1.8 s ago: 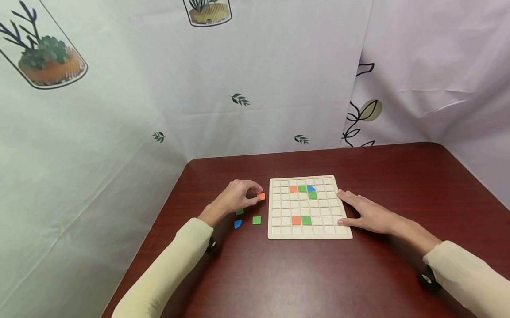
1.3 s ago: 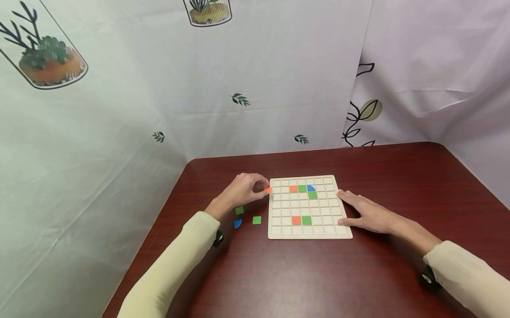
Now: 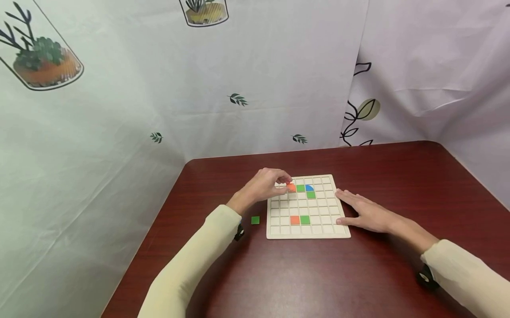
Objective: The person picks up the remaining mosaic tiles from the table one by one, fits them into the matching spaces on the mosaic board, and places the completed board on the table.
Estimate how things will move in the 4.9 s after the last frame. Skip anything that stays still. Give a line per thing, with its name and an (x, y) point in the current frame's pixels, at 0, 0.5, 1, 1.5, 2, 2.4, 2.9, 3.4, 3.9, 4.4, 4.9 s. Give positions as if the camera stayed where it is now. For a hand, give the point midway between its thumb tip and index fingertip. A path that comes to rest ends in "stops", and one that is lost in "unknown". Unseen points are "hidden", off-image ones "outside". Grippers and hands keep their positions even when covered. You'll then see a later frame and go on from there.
orange square tile: (291, 187) (302, 190) (309, 195) (312, 201) stops
left hand: (288, 187) (300, 191) (307, 196) (311, 203) (311, 204) (311, 204) (311, 204) (308, 195) (303, 186) (290, 182) (274, 182)

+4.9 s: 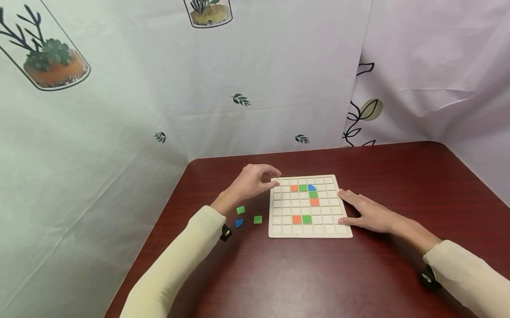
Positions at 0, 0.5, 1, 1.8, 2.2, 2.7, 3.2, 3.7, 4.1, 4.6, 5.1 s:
left hand: (277, 181) (264, 185) (256, 189) (245, 200) (238, 207) (236, 209) stops

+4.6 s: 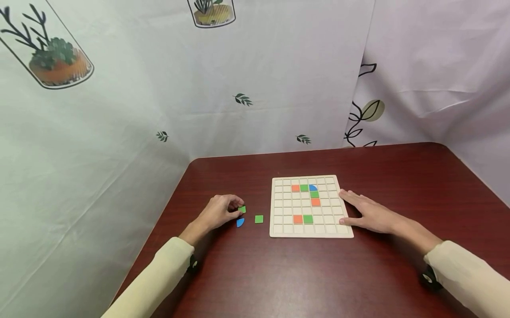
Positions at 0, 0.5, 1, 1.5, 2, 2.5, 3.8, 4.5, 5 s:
green square tile: (242, 209) (242, 209) (242, 208) (242, 207) (243, 205) (246, 202) (269, 191) (286, 189) (299, 192)
left hand: (238, 211) (238, 211) (237, 210) (238, 209) (238, 207) (242, 203) (266, 192) (283, 190) (298, 194)

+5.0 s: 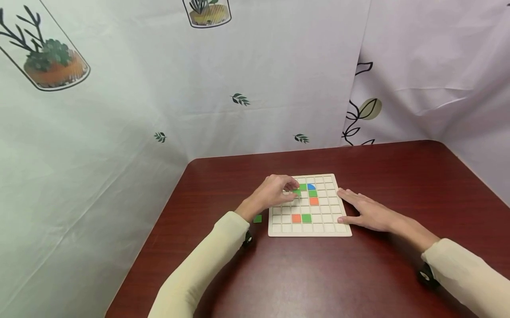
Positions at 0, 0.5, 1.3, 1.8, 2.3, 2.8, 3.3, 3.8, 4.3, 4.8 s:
green square tile: (297, 192) (304, 198) stops
left hand: (296, 193) (302, 198) (304, 201) (304, 201) (304, 201) (304, 201) (302, 194) (294, 191) (283, 190) (274, 192)

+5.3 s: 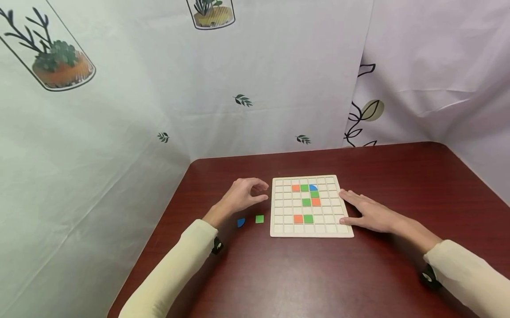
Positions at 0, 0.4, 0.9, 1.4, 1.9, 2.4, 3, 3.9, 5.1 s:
green square tile: (260, 219) (260, 219) (260, 219) (260, 219) (260, 219) (259, 219) (260, 219) (259, 218) (262, 206)
left hand: (264, 195) (256, 198) (252, 204) (252, 214) (253, 220) (255, 221) (255, 222) (254, 219) (257, 207)

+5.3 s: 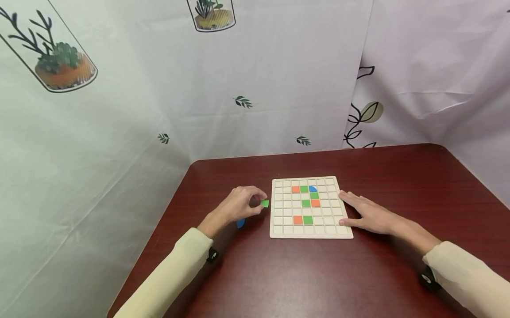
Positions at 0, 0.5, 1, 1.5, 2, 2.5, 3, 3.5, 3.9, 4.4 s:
green square tile: (265, 203) (277, 197) (292, 197) (307, 201) (316, 206) (317, 211) stops
left hand: (260, 205) (273, 198) (289, 196) (304, 201) (313, 207) (314, 212) (314, 213) (315, 213) (315, 212) (307, 196)

